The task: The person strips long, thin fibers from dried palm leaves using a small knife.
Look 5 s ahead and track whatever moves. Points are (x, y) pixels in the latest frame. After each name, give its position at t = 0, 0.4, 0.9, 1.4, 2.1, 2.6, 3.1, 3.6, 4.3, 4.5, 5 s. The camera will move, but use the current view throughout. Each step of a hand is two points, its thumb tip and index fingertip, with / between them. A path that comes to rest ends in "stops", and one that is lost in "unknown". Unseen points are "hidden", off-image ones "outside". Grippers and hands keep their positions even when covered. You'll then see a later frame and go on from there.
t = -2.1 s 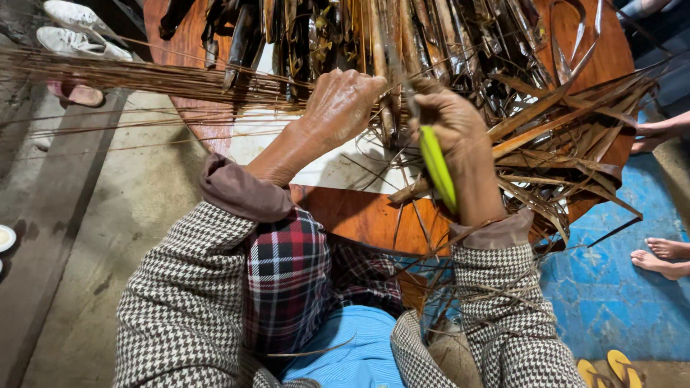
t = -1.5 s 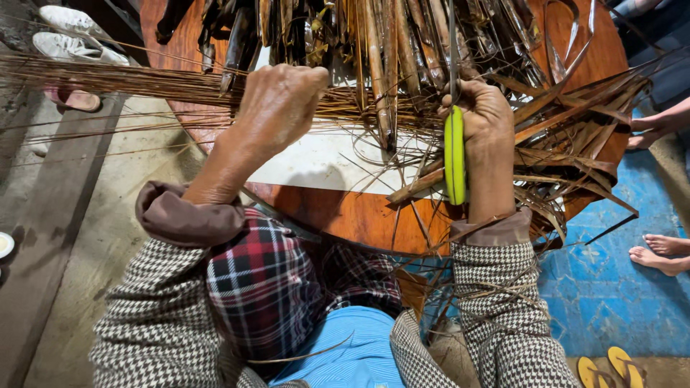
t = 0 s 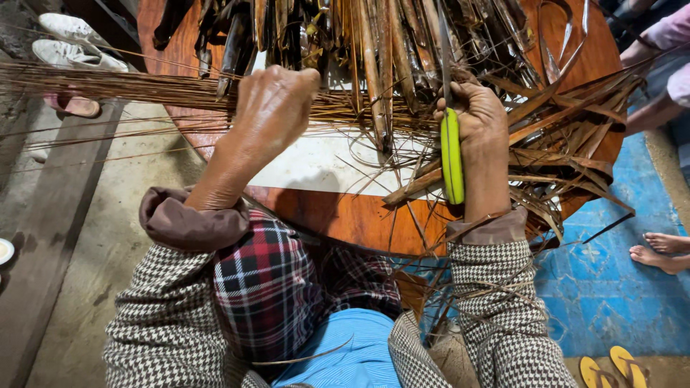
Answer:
knife with lime-green handle: (450, 112) (440, 120) (411, 138) (440, 119) (413, 107) (406, 111) (470, 151) (466, 126) (428, 125) (408, 134) (410, 130)
thin palm leaf rib: (328, 88) (348, 82) (370, 83) (361, 81) (353, 76) (350, 71) hidden hidden hidden (368, 89) (375, 95)
left hand: (302, 76)/(307, 97) (320, 87)/(325, 99) (356, 80)/(350, 98) (336, 84)/(336, 100) (341, 90)/(341, 91) (342, 82)/(339, 85) (438, 78)/(441, 81) (388, 116)/(401, 102) (347, 95)/(343, 97) (360, 99)/(357, 100) (367, 106)/(361, 111)
right hand: (452, 83)/(454, 80) (435, 87)/(424, 72) (396, 108)/(387, 86) (434, 90)/(430, 64) (384, 117)/(397, 72) (390, 112)/(389, 80) (425, 141)/(434, 106) (448, 116)/(461, 81) (424, 106)/(407, 82) (400, 114)/(384, 88) (400, 109)/(382, 93)

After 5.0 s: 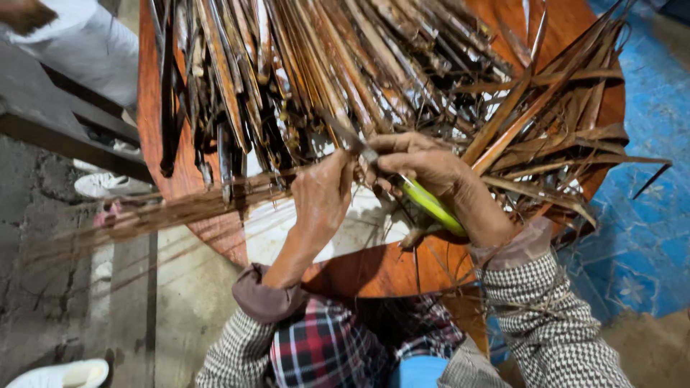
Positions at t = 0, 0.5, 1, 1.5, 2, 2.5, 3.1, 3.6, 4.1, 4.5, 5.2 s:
knife with lime-green handle: (397, 177) (450, 120) (389, 189) (408, 165) (407, 153) (403, 168) (406, 160) (407, 164) (404, 167) (411, 157) (400, 186)
thin palm leaf rib: (354, 156) (316, 184) (341, 163) (334, 170) (333, 175) (332, 172) (304, 157) (282, 137) (334, 151) (326, 147) (345, 158)
left hand: (350, 167)/(347, 173) (316, 208)/(313, 210) (334, 178)/(338, 184) (331, 187)/(332, 185) (331, 190)/(331, 188) (330, 186)/(332, 185) (303, 154)/(309, 159) (269, 142)/(269, 132) (359, 168)/(364, 163) (326, 166)/(326, 149) (336, 164)/(343, 163)
right hand: (380, 164)/(360, 151) (453, 80)/(451, 75) (365, 170)/(347, 155) (386, 130)/(374, 117) (394, 124)/(387, 105) (382, 135)/(370, 125) (389, 128)/(380, 117) (389, 132)/(373, 122) (387, 136)/(374, 118) (394, 122)/(397, 103) (370, 168)/(361, 146)

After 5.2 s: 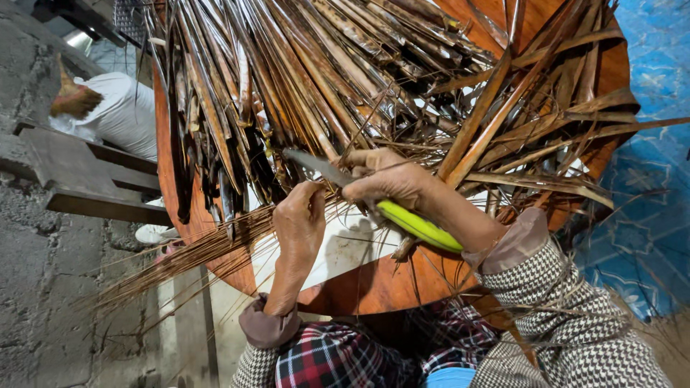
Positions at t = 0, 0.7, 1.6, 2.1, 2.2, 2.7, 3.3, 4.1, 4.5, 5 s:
knife with lime-green handle: (379, 204) (382, 202) (394, 184) (404, 170) (402, 170) (376, 213) (407, 166) (405, 164) (383, 206) (395, 185)
thin palm leaf rib: (323, 185) (322, 183) (321, 193) (302, 214) (301, 213) (316, 188) (303, 206) (309, 198) stops
left hand: (320, 191)/(325, 190) (320, 191)/(324, 193) (316, 200)/(322, 207) (300, 223)/(304, 230) (299, 220)/(306, 224) (317, 196)/(321, 201) (305, 219)/(309, 220) (311, 211)/(316, 208) (313, 203)/(318, 204) (312, 208)/(315, 212)
right hand: (343, 193)/(336, 171) (349, 181)/(334, 160) (365, 160)/(356, 146) (376, 142)/(373, 130) (372, 143)/(368, 127) (344, 191)/(331, 176) (388, 136)/(385, 122) (385, 134)/(384, 118) (355, 183)/(342, 164) (366, 158)/(358, 140)

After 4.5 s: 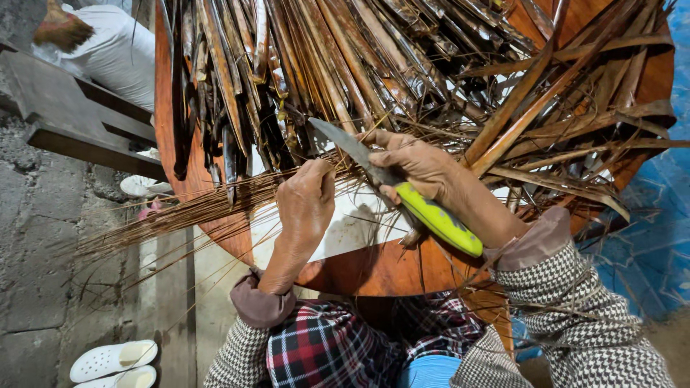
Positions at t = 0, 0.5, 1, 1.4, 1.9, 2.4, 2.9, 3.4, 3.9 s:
knife with lime-green handle: (400, 188) (414, 168) (436, 139) (438, 140) (435, 142) (437, 141) (431, 145) (433, 144) (409, 167)
thin palm leaf rib: (330, 164) (328, 167) (271, 186) (273, 178) hidden hidden hidden hidden hidden
long brown dried palm leaf: hidden hidden hidden hidden (309, 83) (309, 83) (306, 75) (301, 64) (407, 53)
left hand: (327, 175)/(331, 177) (326, 180)/(328, 185) (274, 197)/(279, 198) (278, 186)/(282, 196) (347, 157)/(350, 156) (326, 132)/(333, 133) (330, 136)/(318, 110) (342, 140)/(332, 116) (321, 141)/(328, 121)
right hand: (374, 160)/(363, 138) (388, 135)/(382, 115) (422, 105)/(420, 88) (422, 102)/(420, 90) (414, 106)/(413, 89) (421, 104)/(419, 89) (412, 116)/(411, 97) (412, 112)/(415, 95) (383, 138)/(375, 120)

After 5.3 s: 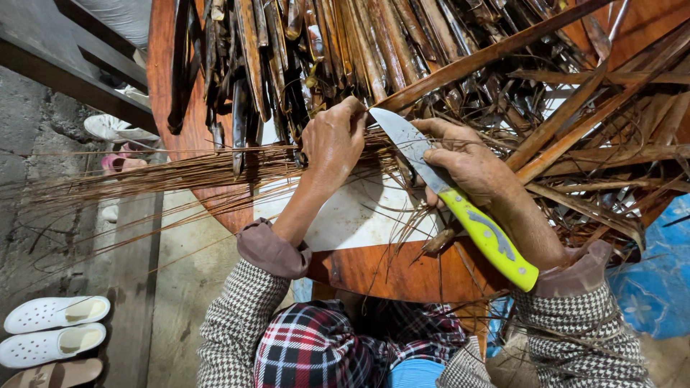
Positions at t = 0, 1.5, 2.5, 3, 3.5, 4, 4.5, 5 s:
knife with lime-green handle: (447, 194) (444, 177) (447, 175) (443, 169) (450, 163) (467, 149) (462, 156) (440, 172)
long brown dried palm leaf: (474, 63) (479, 82) (464, 102) (444, 107) (436, 107) (419, 114) (372, 138) (343, 167)
left hand: (361, 118)/(363, 115) (393, 147)/(394, 142) (376, 141)/(379, 144) (378, 135)/(378, 134) (373, 138)/(377, 133) (352, 142)/(353, 140) (360, 143)/(366, 144) (377, 145)/(385, 138)
right hand: (425, 158)/(408, 126) (427, 133)/(422, 119) (429, 135)/(426, 125) (437, 130)/(436, 120) (447, 119)/(451, 110) (472, 113)/(474, 100) (457, 119)/(460, 107) (429, 130)/(427, 118)

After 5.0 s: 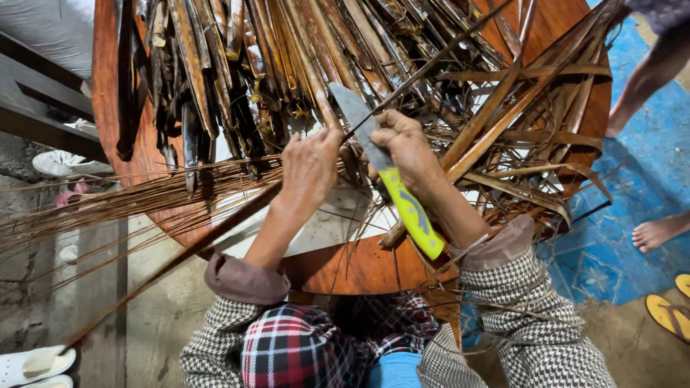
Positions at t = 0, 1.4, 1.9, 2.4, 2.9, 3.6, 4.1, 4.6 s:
knife with lime-green handle: (388, 170) (405, 155) (434, 130) (435, 126) (402, 164) (442, 124) (402, 157) (400, 157)
long brown dried palm leaf: (296, 175) (274, 188) (257, 184) (244, 177) (245, 187) (335, 147) (336, 135) (353, 123)
left hand: (329, 152)/(335, 144) (332, 149)/(334, 150) (295, 151)/(301, 152) (270, 137)/(278, 135) (279, 131)/(287, 128) (325, 158)/(322, 153) (336, 141)/(338, 137) (327, 136)/(332, 137)
right hand: (373, 133)/(370, 122) (392, 124)/(391, 106) (441, 94)/(447, 85) (447, 91)/(453, 83) (381, 129)/(374, 114) (451, 85)/(460, 65) (386, 124)/(384, 109) (387, 123)/(391, 116)

